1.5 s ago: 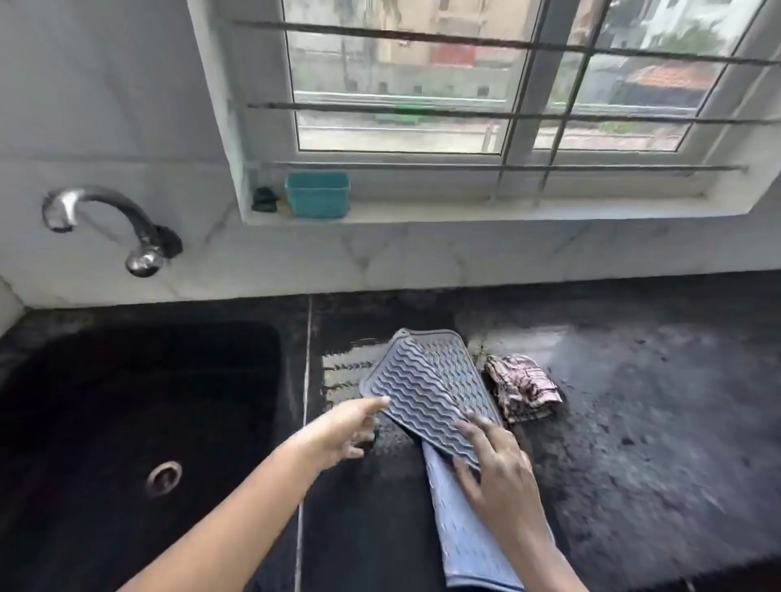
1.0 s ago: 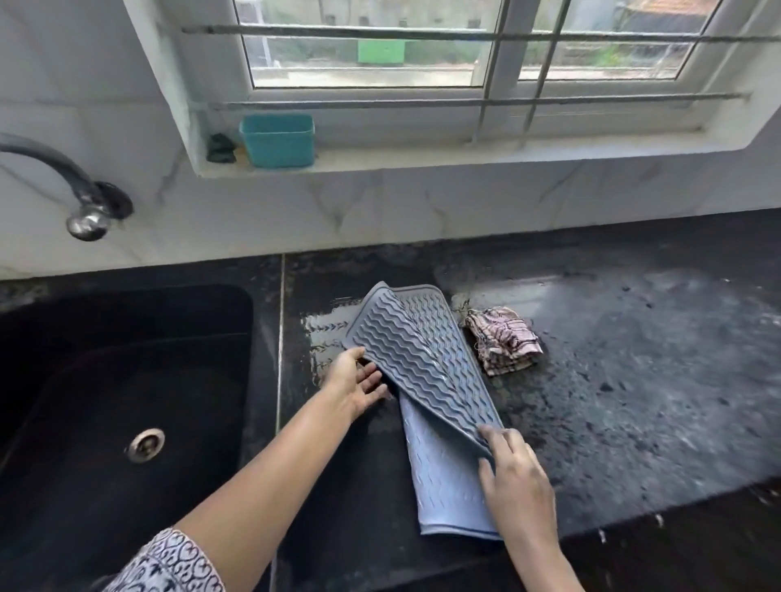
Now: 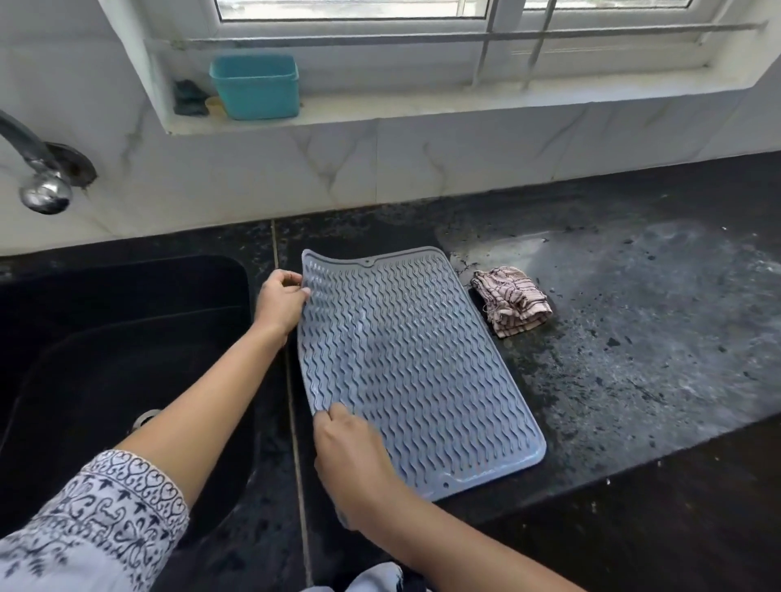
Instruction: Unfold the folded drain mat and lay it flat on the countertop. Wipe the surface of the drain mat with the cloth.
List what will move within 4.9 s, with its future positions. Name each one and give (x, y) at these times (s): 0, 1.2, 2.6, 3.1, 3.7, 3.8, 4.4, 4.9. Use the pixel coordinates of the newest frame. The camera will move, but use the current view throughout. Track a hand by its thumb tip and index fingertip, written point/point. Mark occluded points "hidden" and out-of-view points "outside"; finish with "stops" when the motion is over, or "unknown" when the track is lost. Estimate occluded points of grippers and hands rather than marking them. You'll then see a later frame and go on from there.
pink checked cloth: (511, 300) (494, 285) (422, 267) (451, 317) (443, 319) (448, 332) (454, 342) (457, 339)
left hand: (308, 286)/(304, 279) (390, 326)/(374, 306) (389, 273)/(378, 251) stops
right hand: (334, 437)/(324, 427) (501, 282)/(493, 265) (412, 277)/(416, 252) (461, 309)/(450, 304) (451, 326)/(440, 308) (458, 327)/(446, 313) (467, 351)/(454, 329) (469, 352)/(453, 336)

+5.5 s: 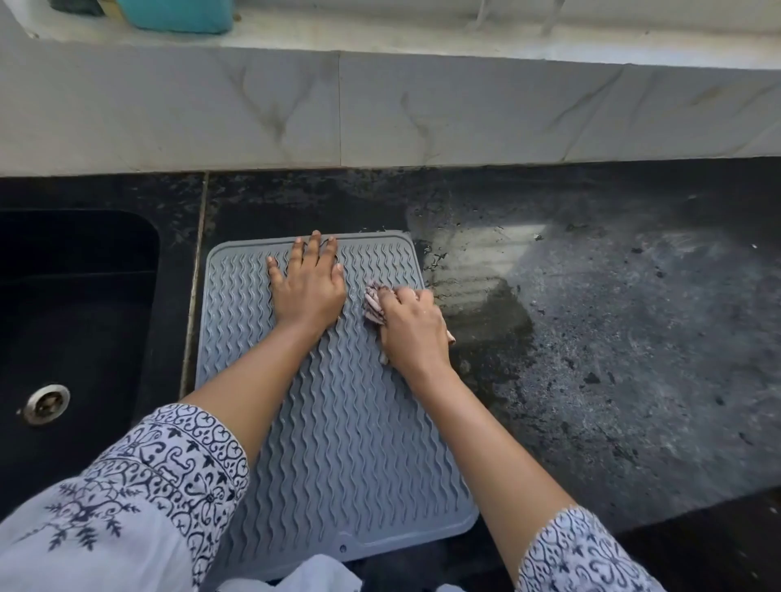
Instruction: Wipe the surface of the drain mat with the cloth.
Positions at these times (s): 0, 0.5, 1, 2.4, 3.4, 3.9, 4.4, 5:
pink checked cloth: (387, 308) (389, 304) (404, 331) (400, 367) (403, 444) (420, 537) (411, 482) (440, 531)
right hand: (393, 313)/(387, 293) (397, 316)/(391, 290) (413, 362)/(409, 324) (409, 393)/(401, 367) (420, 450)/(410, 408) (429, 579)/(410, 529) (422, 517)/(411, 479) (444, 578)/(440, 530)

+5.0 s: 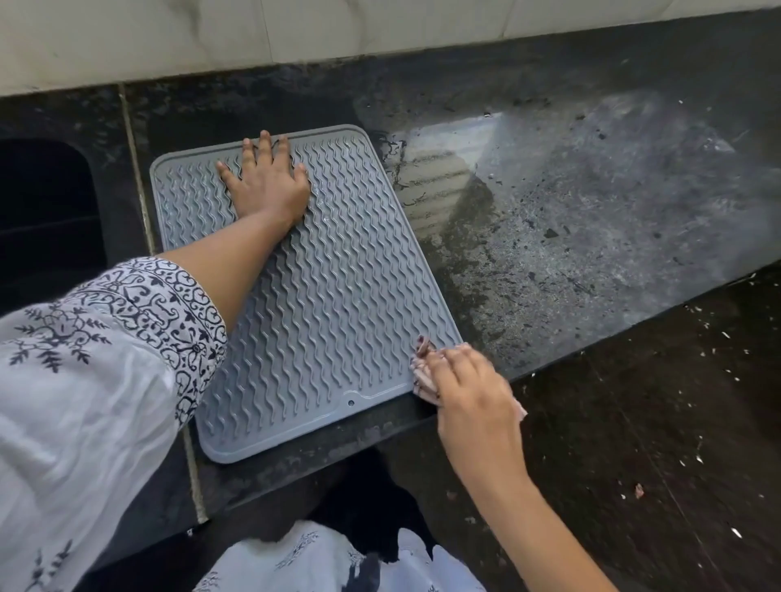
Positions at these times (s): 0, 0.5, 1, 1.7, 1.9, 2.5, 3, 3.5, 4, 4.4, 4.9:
pink checked cloth: (437, 372) (346, 285) (355, 316) (323, 200) (303, 153) (321, 207) (304, 148) (311, 149) (307, 200) (306, 159) (309, 160)
left hand: (297, 163)/(278, 133) (296, 163)/(277, 133) (296, 162)/(277, 134) (257, 155)/(244, 128) (254, 156)/(245, 128) (255, 157)/(245, 126) (255, 157)/(245, 128) (255, 158)/(245, 129) (256, 158)/(246, 128) (254, 156)/(246, 127) (250, 154)/(245, 130)
right hand: (446, 407)/(436, 372) (342, 300)/(332, 264) (360, 323)/(346, 296) (345, 185)/(324, 143) (280, 153)/(288, 138) (329, 206)/(316, 201) (275, 157)/(286, 128) (297, 145)/(289, 140) (317, 190)/(299, 173) (285, 177)/(297, 149) (282, 164)/(293, 162)

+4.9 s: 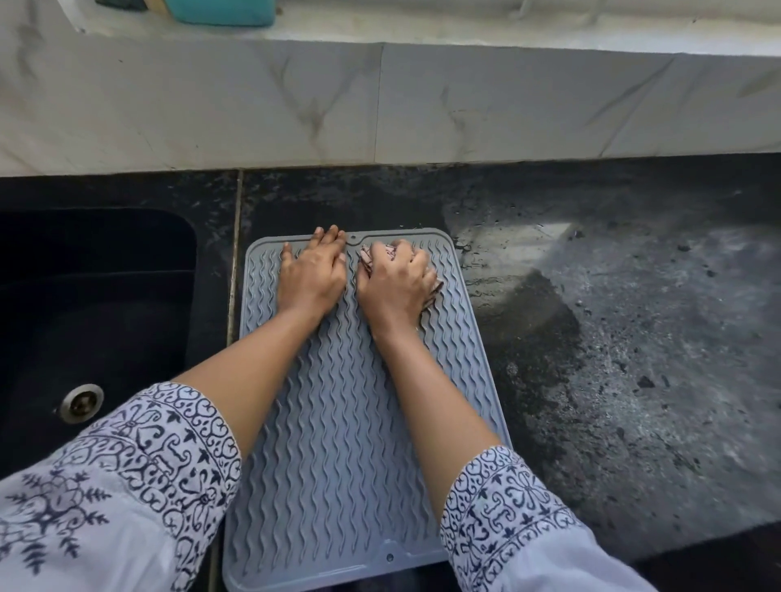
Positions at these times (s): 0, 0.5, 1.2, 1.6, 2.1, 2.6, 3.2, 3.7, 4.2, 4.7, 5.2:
pink checked cloth: (393, 265) (383, 298) (393, 291) (391, 407) (393, 367) (394, 322) (406, 447) (410, 436) (399, 387) (413, 460) (407, 388)
left hand: (339, 252)/(339, 226) (341, 253)/(339, 225) (345, 255)/(341, 225) (345, 254)/(341, 224) (346, 254)/(342, 224) (346, 255)/(342, 225) (352, 273)/(345, 239) (342, 337)/(339, 296) stops
right hand: (366, 266)/(377, 264) (391, 293)/(387, 271) (381, 299)/(380, 271) (405, 430)/(385, 392) (396, 387)/(391, 355) (370, 326)/(381, 280) (397, 450)/(397, 414) (393, 462)/(395, 418) (384, 397)/(387, 355) (395, 498)/(401, 444) (380, 386)/(392, 351)

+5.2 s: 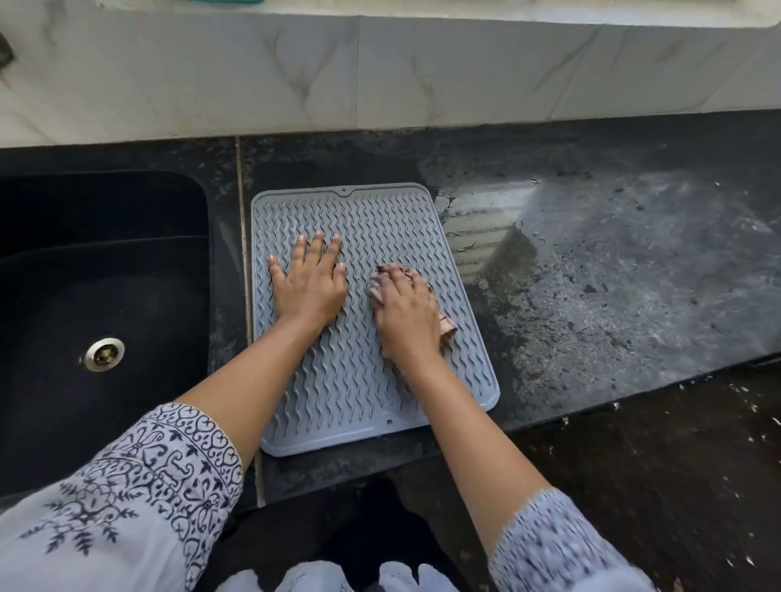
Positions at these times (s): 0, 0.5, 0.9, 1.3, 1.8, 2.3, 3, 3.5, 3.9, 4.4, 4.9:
pink checked cloth: (399, 295) (403, 317) (418, 377) (410, 313) (422, 369) (426, 366) (418, 343) (435, 365) (436, 417) (346, 216) (342, 212)
left hand: (339, 262)/(334, 231) (339, 262)/(334, 231) (339, 262)/(334, 232) (340, 262)/(334, 232) (340, 263)/(333, 232) (340, 262)/(334, 233) (340, 262)/(334, 231) (340, 262)/(334, 232) (340, 262)/(334, 233) (286, 215)/(297, 205) (290, 222)/(292, 200)
right hand: (378, 293)/(385, 268) (396, 310)/(403, 285) (400, 394)/(406, 361) (382, 323)/(399, 293) (415, 362)/(417, 332) (406, 386)/(415, 362) (413, 333)/(417, 319) (421, 399)/(427, 371) (412, 371)/(407, 391) (330, 182)/(330, 198) (314, 215)/(331, 197)

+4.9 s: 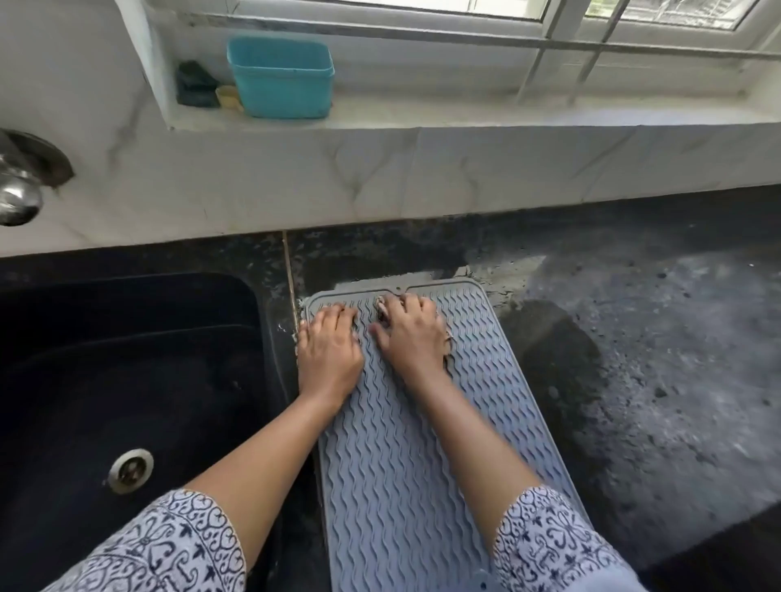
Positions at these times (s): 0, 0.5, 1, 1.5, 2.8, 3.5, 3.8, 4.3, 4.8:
pink checked cloth: (403, 317) (409, 334) (411, 333) (390, 304) (428, 425) (442, 476) (424, 353) (442, 390) (476, 494)
left hand: (350, 331)/(349, 305) (350, 333)/(351, 305) (352, 333)/(352, 306) (356, 327)/(349, 300) (360, 328)/(347, 297) (361, 329)/(348, 299) (362, 329)/(349, 299) (379, 367)/(370, 325) (382, 411)/(371, 369)
right hand: (374, 322)/(390, 301) (425, 292)/(432, 292) (401, 335)/(403, 320) (371, 314)/(389, 296) (420, 442)/(419, 402) (442, 470)/(441, 448) (424, 361)/(427, 338) (444, 397)/(443, 366) (470, 479)/(467, 470)

